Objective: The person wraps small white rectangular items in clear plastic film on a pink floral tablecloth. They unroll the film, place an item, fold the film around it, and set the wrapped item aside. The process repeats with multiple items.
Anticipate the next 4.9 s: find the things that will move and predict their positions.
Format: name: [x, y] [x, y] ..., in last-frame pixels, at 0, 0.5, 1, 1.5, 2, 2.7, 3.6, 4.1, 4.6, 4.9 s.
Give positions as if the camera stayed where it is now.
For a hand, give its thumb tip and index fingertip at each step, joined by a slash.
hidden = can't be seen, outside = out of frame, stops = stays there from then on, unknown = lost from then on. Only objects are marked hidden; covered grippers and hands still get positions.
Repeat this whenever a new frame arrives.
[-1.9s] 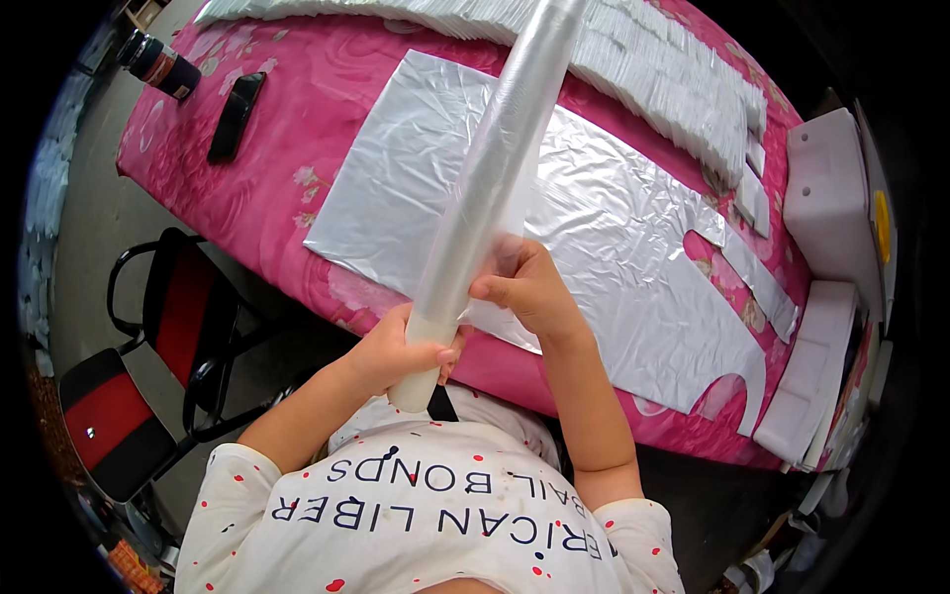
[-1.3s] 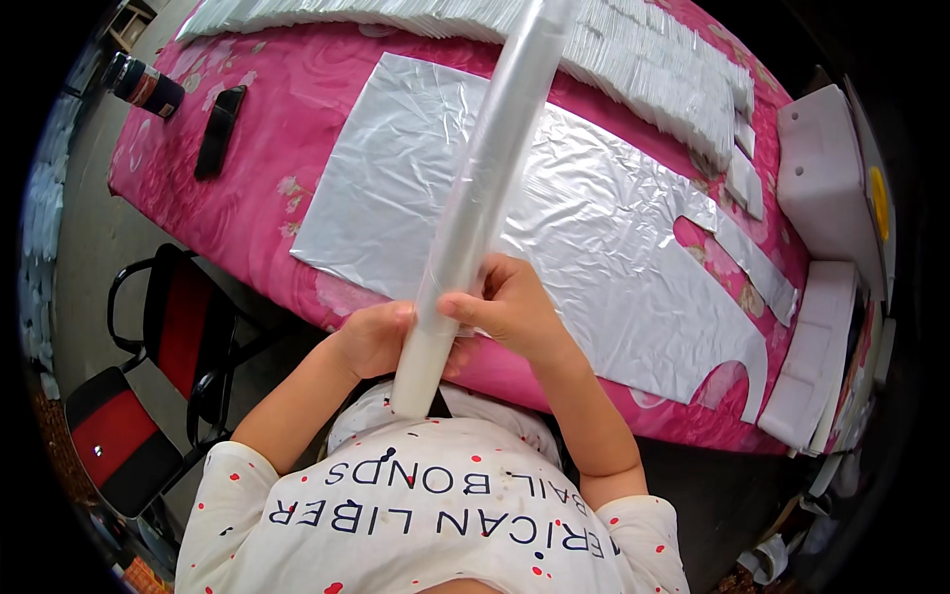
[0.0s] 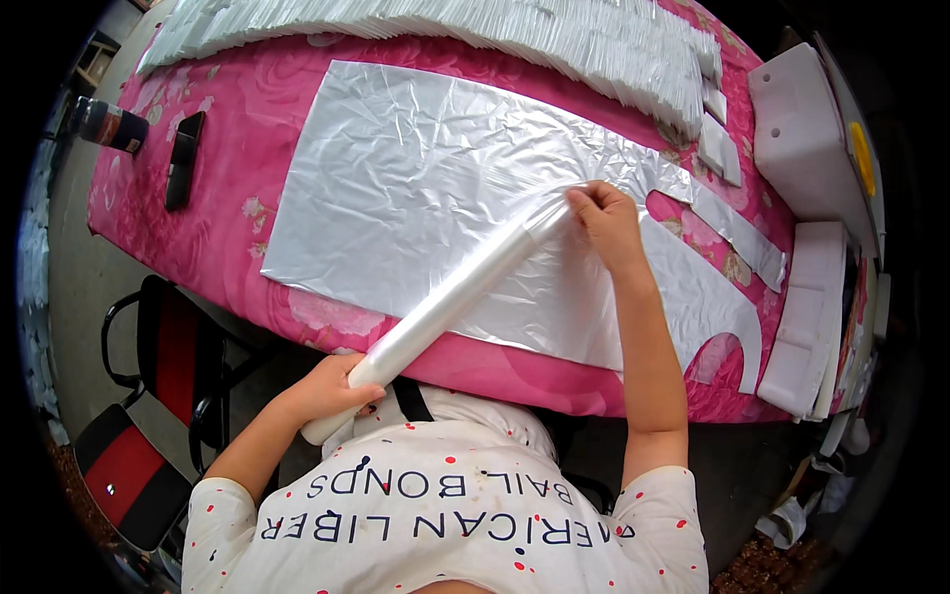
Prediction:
cream rolling tube: [423, 327] [475, 370] [514, 281] [510, 288] [608, 269] [572, 164] [569, 184] stops
thin white plastic apron: [472, 278] [588, 274] [555, 237] [538, 230] [530, 258] [526, 267] [521, 333] [537, 239] [542, 233] [528, 275]
left hand: [381, 399]/[384, 384] [371, 396]/[380, 361] [495, 386]/[532, 334] [505, 406]/[525, 344] [488, 385]/[525, 325] [470, 396]/[513, 373] [488, 319]/[514, 276] [522, 319]/[528, 255] [511, 283]/[529, 243] [491, 309]/[520, 283]
right hand: [570, 193]/[568, 199] [681, 198]/[675, 200] [613, 169]/[610, 173] [519, 318]/[523, 271] [620, 308]/[633, 270] [591, 185]/[589, 144] [541, 306]/[537, 290] [542, 264]/[542, 283] [549, 285]/[541, 251] [545, 292]/[532, 270]

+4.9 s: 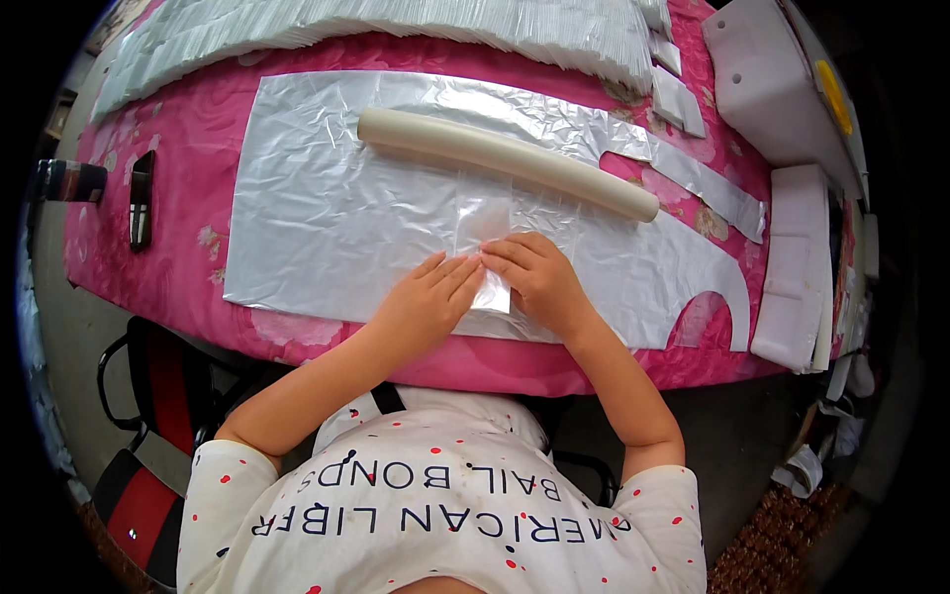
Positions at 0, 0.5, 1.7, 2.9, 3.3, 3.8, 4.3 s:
thin white plastic apron: [484, 260] [470, 265] [475, 247] [593, 210] [672, 138] [659, 112] hidden
left hand: [450, 300]/[476, 269] [438, 302]/[448, 264] [494, 290]/[463, 206] [499, 303]/[515, 263] [580, 293]/[602, 254] [543, 286]/[566, 248] [529, 278]/[548, 233]
right hand: [505, 275]/[486, 254] [492, 289]/[489, 277] [508, 272]/[525, 257] [611, 213]/[611, 206] [670, 127]/[681, 131] [667, 102]/[668, 107] [678, 107]/[678, 105]

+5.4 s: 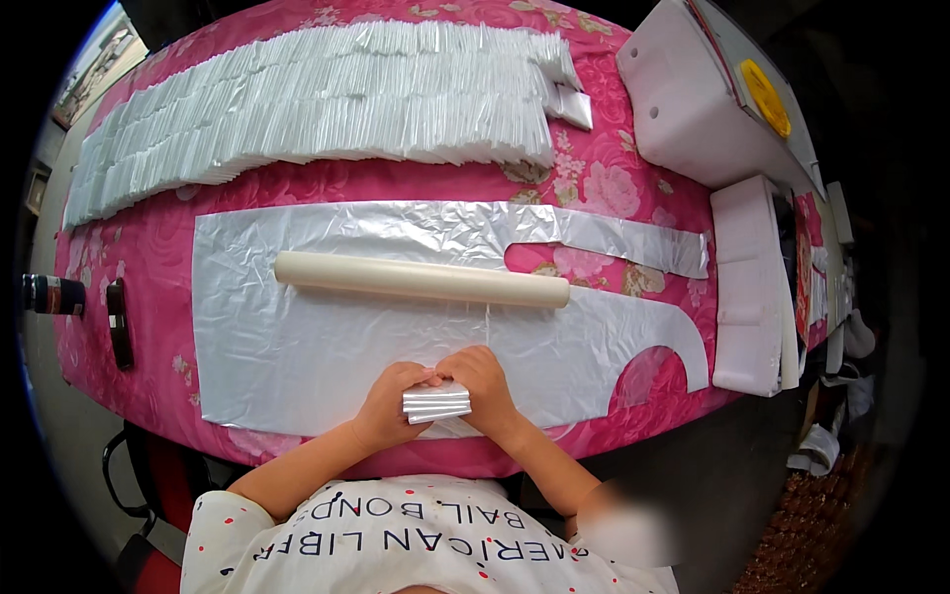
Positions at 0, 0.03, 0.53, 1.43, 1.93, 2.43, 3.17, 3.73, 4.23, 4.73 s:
small stack of folded white aprons: [436, 402] [437, 400] [411, 364] [417, 365] [393, 370] [425, 380] [440, 382] [618, 56] [573, 62] [576, 62]
folded white plastic packet: [573, 108] [573, 108] [573, 108] [457, 290] [391, 357] hidden hidden hidden hidden hidden
left hand: [438, 412]/[432, 375] [437, 410]/[434, 374] [425, 385]/[412, 342] [416, 355]/[411, 335] [400, 366]/[395, 348] [425, 418]/[389, 326] [430, 397]/[417, 345] [416, 403]/[399, 353] stops
right hand: [440, 385]/[442, 375] [440, 385]/[442, 374] [569, 158]/[581, 140] [500, 313]/[489, 287] [424, 407]/[404, 383] [442, 394]/[448, 344] [460, 400]/[457, 381] [624, 77]/[632, 79] [579, 98]/[590, 72] [577, 90]/[587, 68]

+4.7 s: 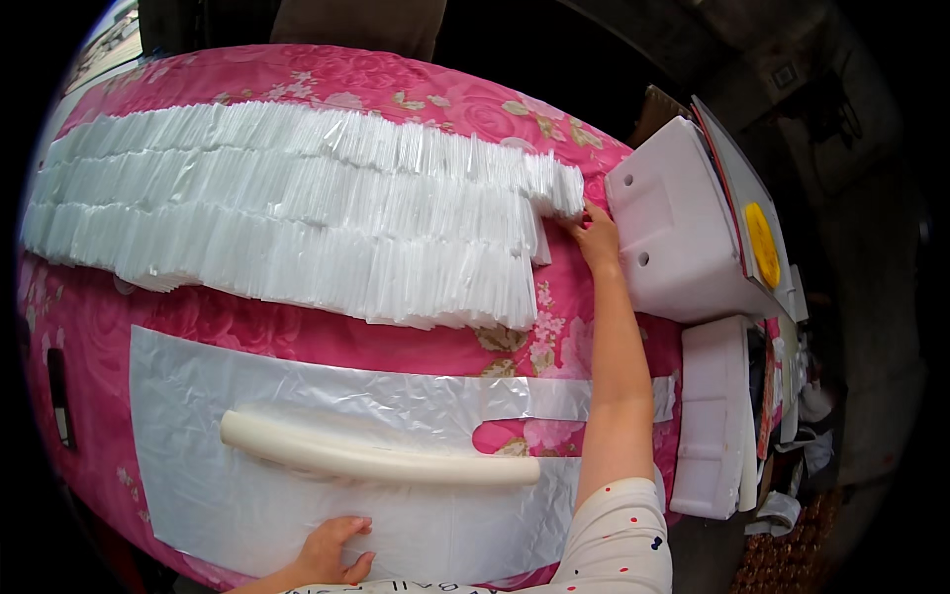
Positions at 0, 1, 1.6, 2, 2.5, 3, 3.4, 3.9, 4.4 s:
cream rolling tube: [377, 462] [378, 472] [434, 539] [454, 542] [471, 565] [456, 528] [450, 540] stops
thin white plastic apron: [382, 495] [382, 495] [382, 495] [489, 545] [362, 463] [344, 457] [338, 470] [346, 480] [309, 455]
left hand: [373, 553]/[361, 521] [383, 546]/[369, 509] [444, 583]/[450, 543] [465, 587]/[473, 549] [291, 526]/[294, 522] [352, 540]/[365, 516] [426, 533]/[428, 491] stops
right hand: [561, 221]/[576, 195] [470, 516]/[473, 476] [587, 479]/[602, 453] [645, 480]/[648, 478] outside outside/[465, 590] [447, 539]/[462, 535] [596, 352]/[587, 345] [363, 474]/[348, 419]

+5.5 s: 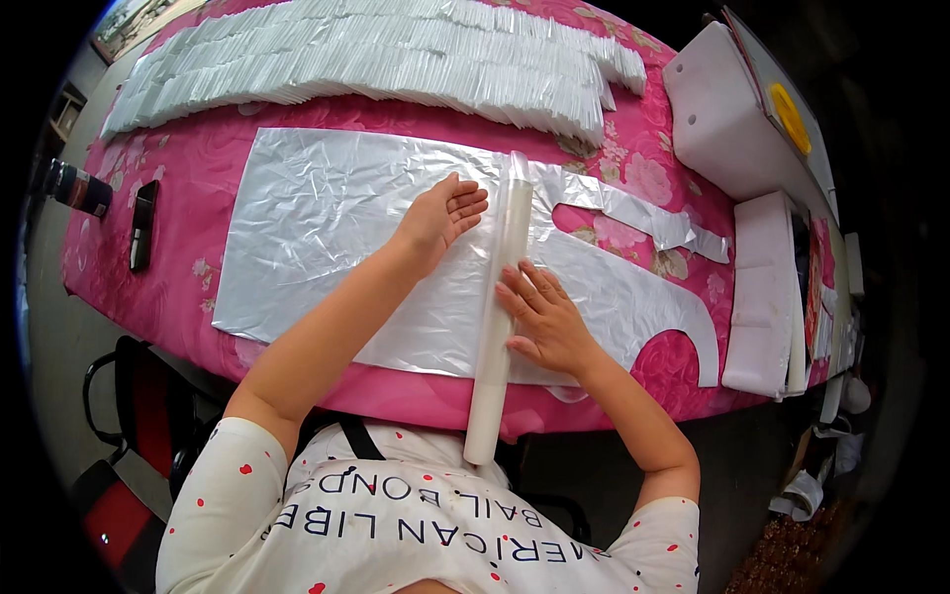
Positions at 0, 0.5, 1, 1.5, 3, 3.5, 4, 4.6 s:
cream rolling tube: [499, 315] [303, 281] [252, 272] [291, 256] [353, 420] [446, 322] [450, 311] [476, 336]
thin white plastic apron: [401, 260] [318, 249] [269, 240] [331, 206] [526, 262] [470, 252] [459, 255] [450, 275]
left hand: [444, 171]/[472, 188] [220, 343]/[239, 328] [270, 373]/[245, 333] [293, 397]/[322, 370] [298, 463]/[315, 446] [417, 362]/[430, 331] [438, 428]/[449, 365] [434, 427]/[456, 372]
right hand: [498, 339]/[494, 285] [310, 277]/[299, 244] [243, 232]/[274, 174] [268, 211]/[286, 187] [621, 191]/[616, 194] [518, 182]/[516, 186] [457, 331]/[457, 284] [501, 350]/[490, 313]

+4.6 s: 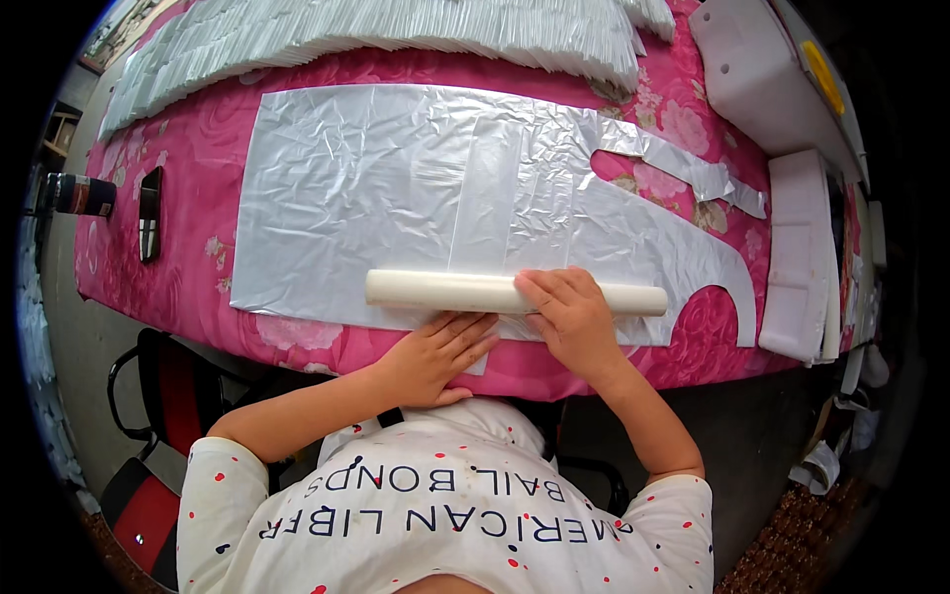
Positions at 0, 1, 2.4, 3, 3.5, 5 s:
cream rolling tube: [515, 294] [519, 143] stops
thin white plastic apron: [482, 230] [469, 329] [488, 248] [479, 245] [487, 249] [528, 249]
left hand: [472, 393]/[494, 333] [445, 367]/[470, 313] [450, 285]/[475, 256] [459, 264]/[445, 218] [506, 298]/[485, 214] [282, 381]/[416, 374]
right hand: [542, 308]/[530, 268] [496, 315]/[472, 287] [508, 259]/[491, 236] [499, 256]/[501, 272] [497, 250]/[503, 270] [552, 254]/[551, 224]

